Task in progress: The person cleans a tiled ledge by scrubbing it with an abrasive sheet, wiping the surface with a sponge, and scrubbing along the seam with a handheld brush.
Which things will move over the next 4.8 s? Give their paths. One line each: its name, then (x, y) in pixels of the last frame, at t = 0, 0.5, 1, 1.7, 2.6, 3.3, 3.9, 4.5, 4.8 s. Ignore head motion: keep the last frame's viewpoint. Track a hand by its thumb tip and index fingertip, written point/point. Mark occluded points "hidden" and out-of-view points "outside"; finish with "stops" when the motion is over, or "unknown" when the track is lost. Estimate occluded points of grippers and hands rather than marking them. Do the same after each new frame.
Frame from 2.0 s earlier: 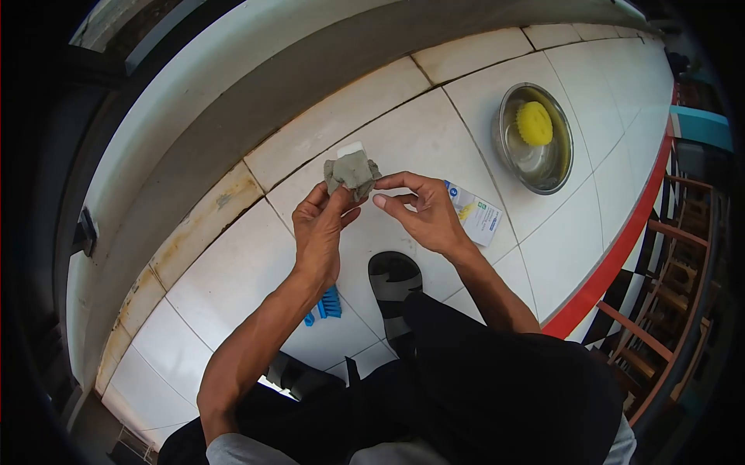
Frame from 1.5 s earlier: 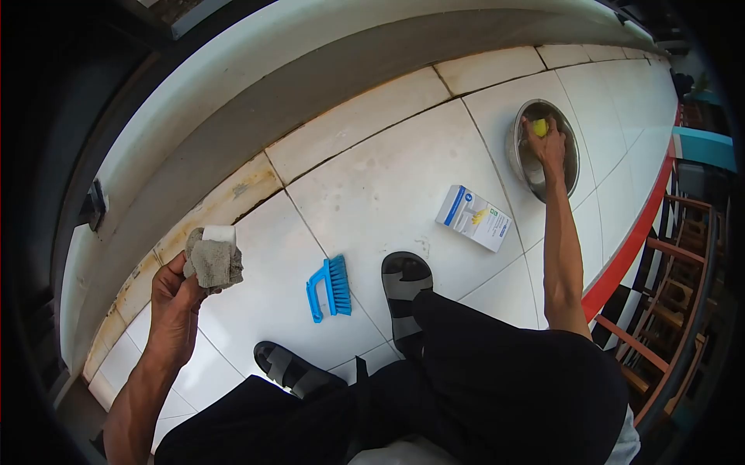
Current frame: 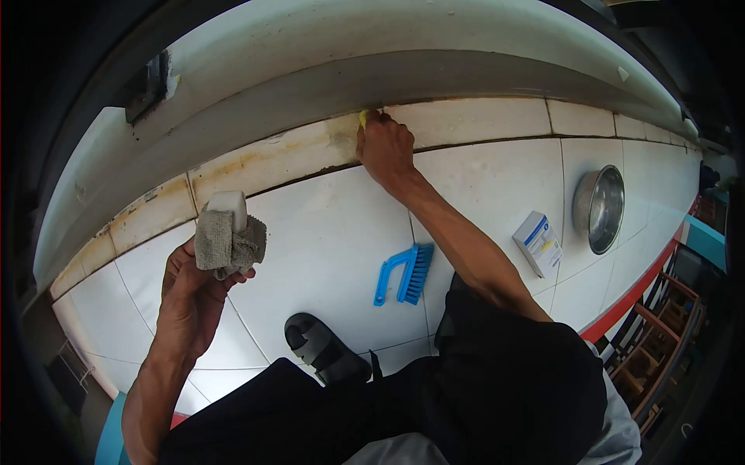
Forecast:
white block wrapped in gray abrasive sheet: (228, 235) (232, 223) (204, 216) (156, 256) (132, 250) (155, 209) (152, 233) (167, 225) (193, 253)
yellow sponge: (365, 120) (559, 122) (459, 108) (451, 127) hidden (403, 116) (388, 148) (367, 120) (496, 150)
left hand: (201, 253)/(233, 229) (198, 240)/(233, 217) (173, 229)/(206, 210) (134, 283)/(156, 242) (116, 279)/(133, 245) (133, 233)/(158, 219) (122, 263)/(153, 231) (140, 249)/(172, 221) (158, 277)/(197, 244)
right hand: (366, 131)/(372, 123) (565, 108)/(562, 102) (466, 115)/(463, 101) (463, 124)/(456, 107) (190, 194)/(188, 187) (411, 119)/(414, 108) (397, 139)/(396, 124) (372, 124)/(374, 111) (238, 173)/(236, 157)

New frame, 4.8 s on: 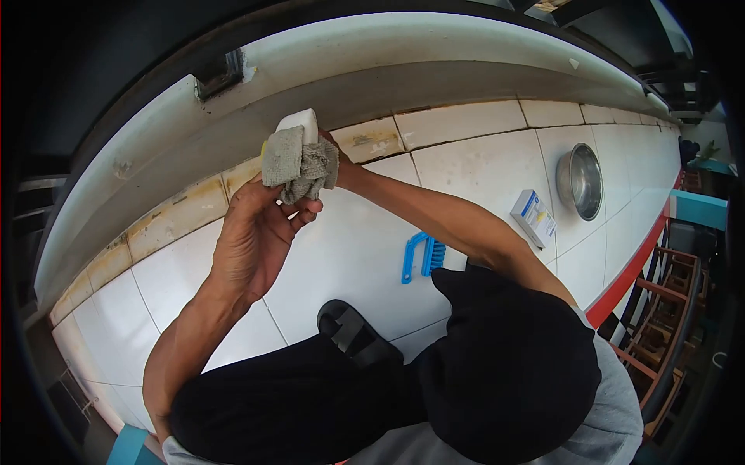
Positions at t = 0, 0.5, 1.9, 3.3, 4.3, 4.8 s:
white block wrapped in gray abrasive sheet: (299, 157) (290, 166) (340, 171) (325, 191) (324, 206) (323, 210)
yellow sponge: (477, 135) (603, 171) (578, 171) stops
blue scrub brush: (424, 256) (424, 256) (501, 158) (536, 127) stops
left hand: (264, 171)/(297, 158) (268, 180)/(287, 173) (328, 172)/(334, 174) (315, 189)/(316, 195) (311, 204)/(315, 210) (306, 211)/(313, 214)
right hand: (289, 154)/(286, 144) (606, 157)/(605, 157) (510, 162)/(515, 145) (542, 126)/(541, 109) (542, 122)/(537, 103) (540, 117)/(536, 97)

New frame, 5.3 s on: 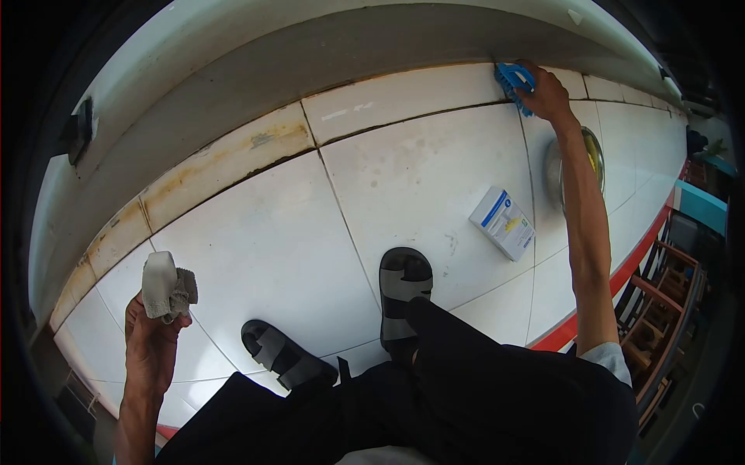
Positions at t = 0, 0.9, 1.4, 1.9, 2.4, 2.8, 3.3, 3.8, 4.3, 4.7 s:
white block wrapped in gray abrasive sheet: (166, 286) (169, 294) (171, 293) (171, 297) (171, 300) (171, 299) (171, 300) (171, 305) stops
blue scrub brush: (514, 85) (520, 95) (525, 99) (525, 100) (527, 98) (524, 82) (528, 100) (522, 90) (514, 81) (520, 93)
left hand: (139, 305)/(163, 287) (143, 312)/(170, 289) (144, 311)/(170, 290) (141, 316)/(168, 289) (143, 315)/(166, 302) (142, 316)/(166, 300) (143, 316)/(168, 294) (140, 321)/(168, 301) stops

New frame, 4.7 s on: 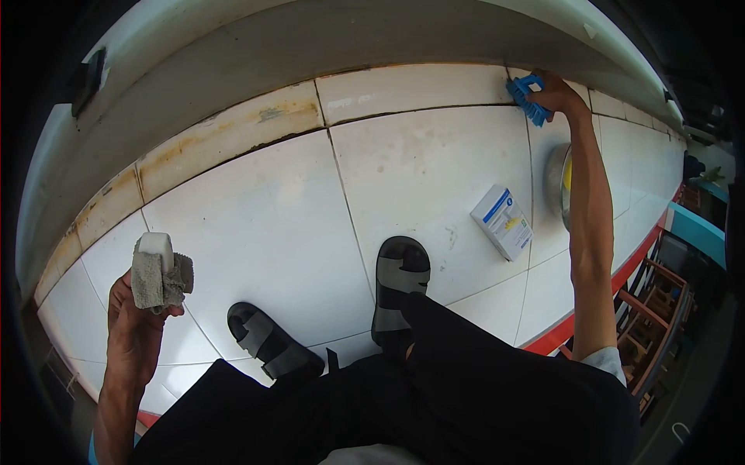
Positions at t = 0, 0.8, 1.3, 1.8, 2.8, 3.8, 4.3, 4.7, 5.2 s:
white block wrapped in gray abrasive sheet: (160, 272) (165, 259) (196, 173) (332, 210) (335, 228) stops
blue scrub brush: (529, 98) (539, 102) (542, 97) (500, 92) (479, 95) (318, 90) (323, 87) (322, 106) (312, 103)
left hand: (125, 287)/(158, 264) (133, 270)/(168, 252) (173, 190)/(206, 168) (321, 224)/(323, 195) (319, 244)/(325, 212) stops
right hand: (530, 91)/(534, 65) (542, 98)/(543, 78) (546, 92)/(545, 66) (499, 84)/(517, 74) (464, 81)/(491, 73) (325, 98)/(328, 60) (341, 108)/(335, 67) (340, 114)/(324, 73) (331, 109)/(319, 69)

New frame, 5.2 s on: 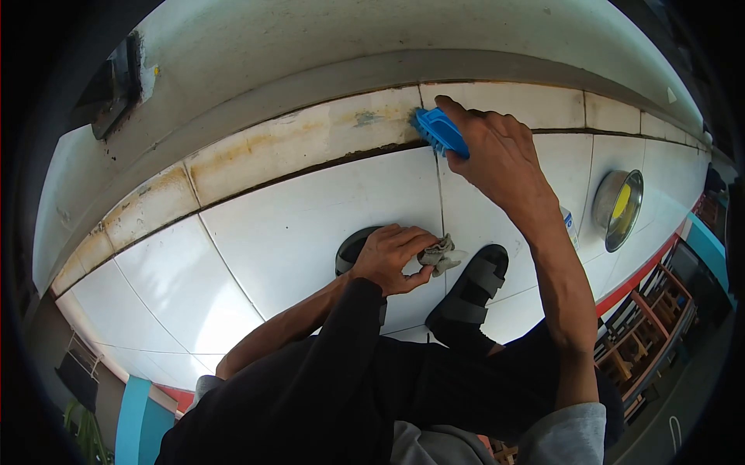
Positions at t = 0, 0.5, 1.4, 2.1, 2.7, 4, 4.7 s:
blue scrub brush: (440, 131) (447, 107) (482, 139) (606, 125) (604, 118) (608, 124) (519, 199)
right hand: (460, 143)/(452, 95) (454, 123)/(457, 108) (495, 144)/(502, 126) (600, 124)/(608, 118) (600, 115)/(608, 107) (607, 117)/(617, 117) (515, 205)/(524, 176)

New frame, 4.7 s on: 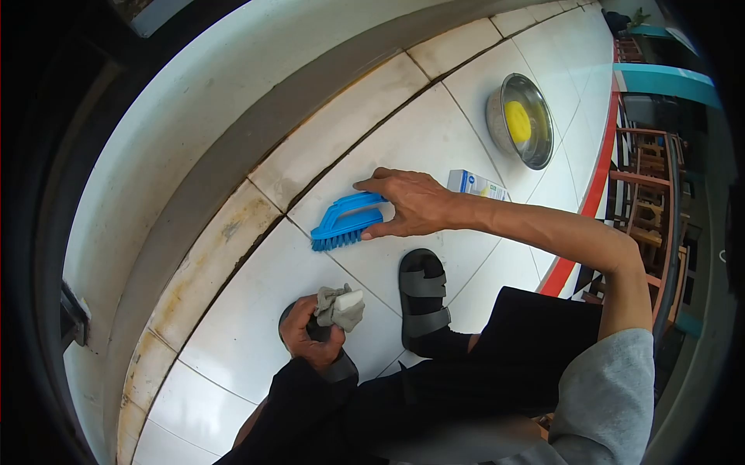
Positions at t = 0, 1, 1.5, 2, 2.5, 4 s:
white block wrapped in gray abrasive sheet: (340, 307) (344, 303) (340, 301) (358, 311) (359, 313) (357, 306)
yellow sponge: (518, 121) (534, 105) (440, 42) (258, 177) (232, 224) (427, 48)
blue scrub brush: (347, 222) (359, 201) stops
left hand: (340, 321)/(325, 295) (339, 315)/(328, 292) (337, 313)/(324, 290) (352, 325)/(345, 302) (354, 325)/(348, 302) (350, 317)/(343, 294)
right hand: (371, 218)/(369, 184) (529, 83)/(535, 95) (435, 46)/(440, 38) (272, 178)/(258, 174) (248, 206)/(236, 200) (427, 56)/(427, 49)

